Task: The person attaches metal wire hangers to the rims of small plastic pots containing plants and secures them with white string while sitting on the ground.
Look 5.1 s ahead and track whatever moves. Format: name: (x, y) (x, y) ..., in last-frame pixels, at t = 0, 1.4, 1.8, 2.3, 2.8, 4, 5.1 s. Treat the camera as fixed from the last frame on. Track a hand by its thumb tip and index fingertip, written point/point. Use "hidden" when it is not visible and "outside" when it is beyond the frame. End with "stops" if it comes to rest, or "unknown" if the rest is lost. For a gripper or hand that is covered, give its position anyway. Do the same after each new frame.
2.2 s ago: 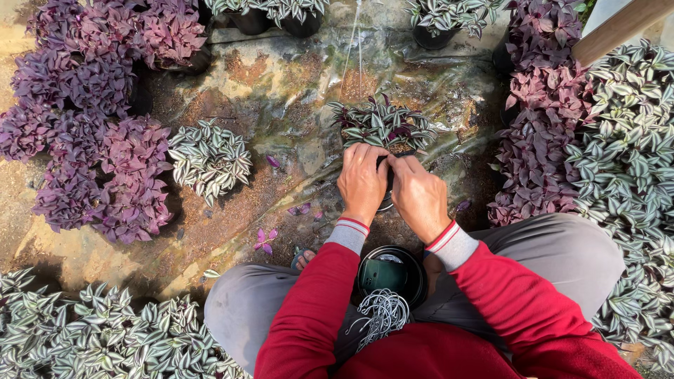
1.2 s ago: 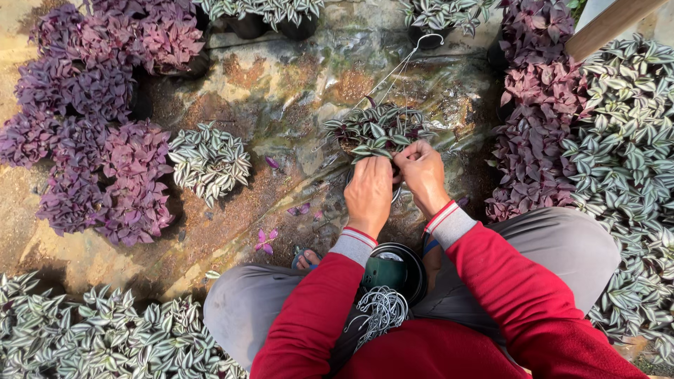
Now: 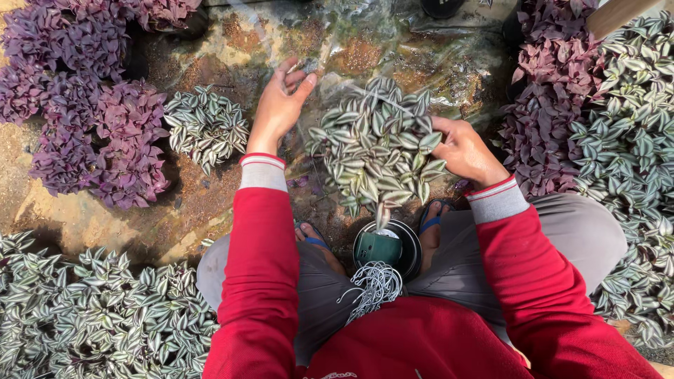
striped-leaf plant in black pot: (377, 145) (381, 128) (382, 123) (382, 123) (382, 123) (371, 129) (383, 117)
metal wire hanger with hook: (332, 79) (362, 48) (377, 39) (363, 38) (366, 47) (391, 65) (411, 39)
left hand: (312, 78)/(297, 62) (358, 82)/(368, 73) (377, 78)/(362, 66) (343, 41)/(349, 28) (317, 51)/(312, 26) (365, 184)/(365, 179) (370, 121)/(372, 115)
right hand: (428, 147)/(414, 129) (430, 135)/(425, 121) (413, 188)/(395, 191) (394, 231)/(392, 229) (409, 201)/(409, 201) (412, 192)/(411, 194) (410, 143)/(407, 128)

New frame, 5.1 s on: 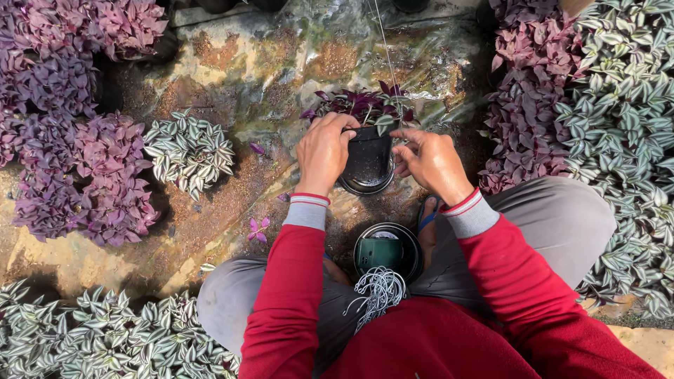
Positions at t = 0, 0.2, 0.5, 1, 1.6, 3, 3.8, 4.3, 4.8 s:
striped-leaf plant in black pot: (364, 128) (362, 122) (357, 114) (356, 115) (359, 115) stops
metal wire hanger with hook: (384, 44) (360, 45) (357, 57) (357, 68) (356, 66) (323, 74) (312, 66) (314, 63) (315, 54)
left hand: (353, 133)/(354, 126) (352, 131)/(353, 122) (352, 134)/(355, 125) (345, 141)/(357, 125) (346, 138)/(357, 127) (359, 141)/(353, 128) (370, 145)/(372, 128) (379, 148)/(377, 129) (386, 151)/(378, 133)
right hand: (396, 149)/(392, 134) (395, 147)/(389, 123) (398, 145)/(392, 135) (387, 152)/(381, 136) (394, 140)/(389, 112) (386, 135)/(382, 121) (381, 144)/(379, 126) (384, 139)/(384, 125) (384, 137)/(387, 125)

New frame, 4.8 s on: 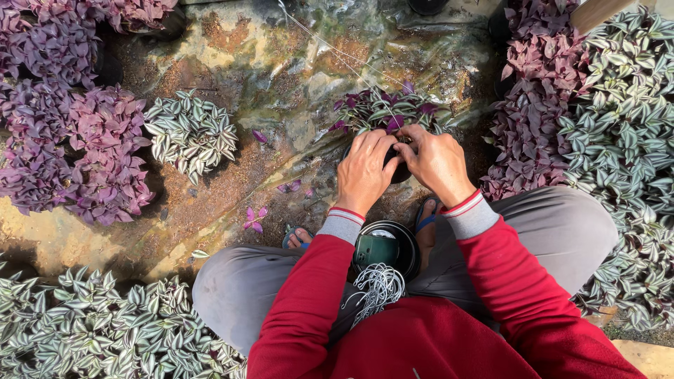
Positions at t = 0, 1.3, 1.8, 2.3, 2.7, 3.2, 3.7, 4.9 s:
striped-leaf plant in black pot: (386, 121) (391, 126) (393, 130) (400, 137) (389, 135) (387, 143) (403, 139) (385, 147)
metal wire hanger with hook: (335, 53) (380, 43) (352, 37) (295, 96) (275, 121) (260, 169) (386, 97) (411, 97)
left hand: (398, 159)/(392, 140) (397, 157)/(403, 133) (405, 167)/(417, 140) (423, 182)/(431, 155) (316, 164)/(295, 169) (289, 147)/(290, 141) (381, 179)/(389, 173) (339, 188)/(340, 181)
right hand: (397, 145)/(401, 133) (405, 157)/(404, 148) (410, 148)/(417, 152) (432, 151)/(439, 145) (421, 157)/(411, 153) (410, 173)/(405, 162) (372, 246)/(354, 221) (379, 233)/(381, 218)

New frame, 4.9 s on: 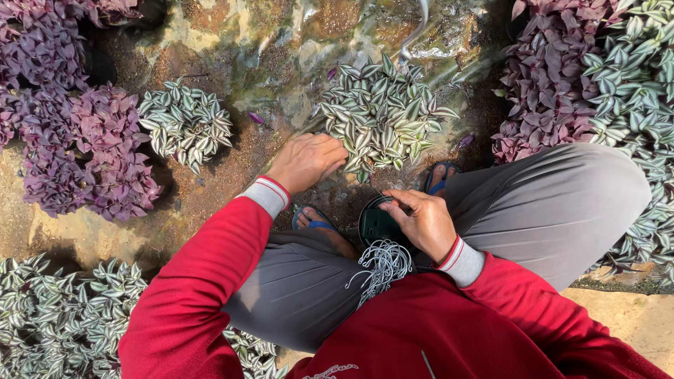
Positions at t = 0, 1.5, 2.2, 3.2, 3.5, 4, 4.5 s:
striped-leaf plant in black pot: (383, 116) (375, 98) (373, 93) (376, 91) (374, 94) (376, 93) (371, 85)
metal wire hanger with hook: (405, 55) (394, 6) (405, 8) outside outside outside outside
left hand: (340, 165)/(340, 157) (371, 101)/(370, 96) (355, 107)/(390, 78) (364, 114)/(368, 90) (354, 116)/(355, 96) (369, 113)/(370, 95) (372, 117)/(373, 94)
right hand: (384, 208)/(385, 192) (419, 125)/(411, 100) (416, 104)/(410, 88) (403, 109)/(400, 99) (404, 110)/(400, 100) (415, 114)/(414, 99) (387, 115)/(384, 92)

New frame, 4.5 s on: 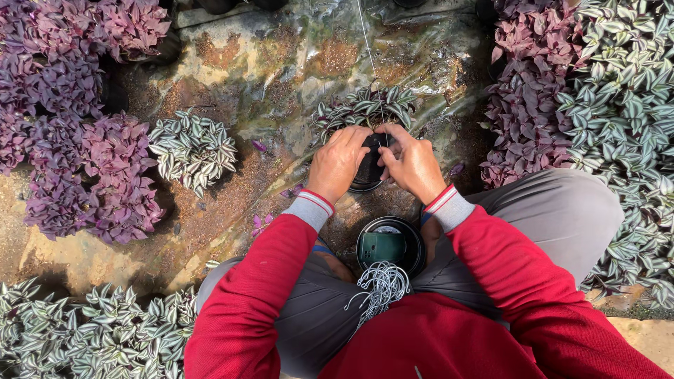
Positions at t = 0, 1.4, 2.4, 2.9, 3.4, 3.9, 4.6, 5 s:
striped-leaf plant in black pot: (366, 124) (374, 126) (377, 126) (377, 129) (393, 124) (360, 150) (328, 158) (325, 158)
metal wire hanger with hook: (368, 44) (375, 40) (379, 44) (379, 44) (427, 54) (355, 134) (278, 133) (276, 113)
left hand: (367, 152)/(369, 132) (380, 152)/(374, 144) (386, 155)/(389, 130) (392, 164)/(402, 141) (380, 143)/(385, 126) (352, 146)/(325, 76) (220, 146)/(243, 135) (135, 121)/(178, 123)
right hand: (381, 151)/(378, 130) (388, 141)/(392, 124) (393, 149)/(395, 141) (399, 142)/(409, 145) (420, 146)/(428, 133) (373, 183)/(379, 171) (324, 210)/(335, 198) (389, 130)/(389, 124)

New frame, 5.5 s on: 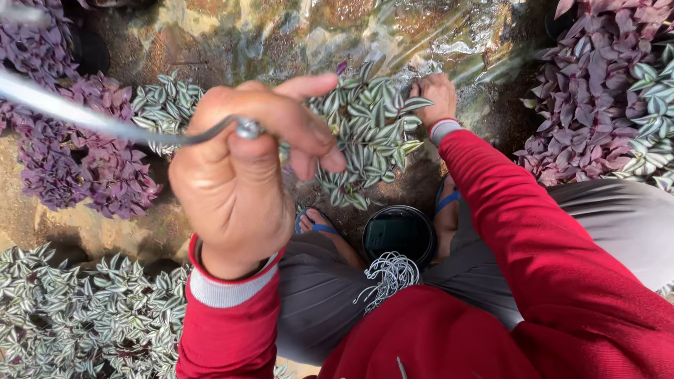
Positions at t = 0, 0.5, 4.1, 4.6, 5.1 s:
striped-leaf plant in black pot: (363, 135) (362, 152) outside outside hidden
metal wire hanger with hook: (244, 128) (276, 86) outside hidden hidden
purple leaf cutting: hidden (468, 30) hidden (358, 189) (349, 201)
left hand: (240, 141)/(296, 144) (259, 110)/(318, 119) outside outside/(188, 378) (289, 222)/(288, 212)
right hand: (414, 87)/(419, 87) outside unknown

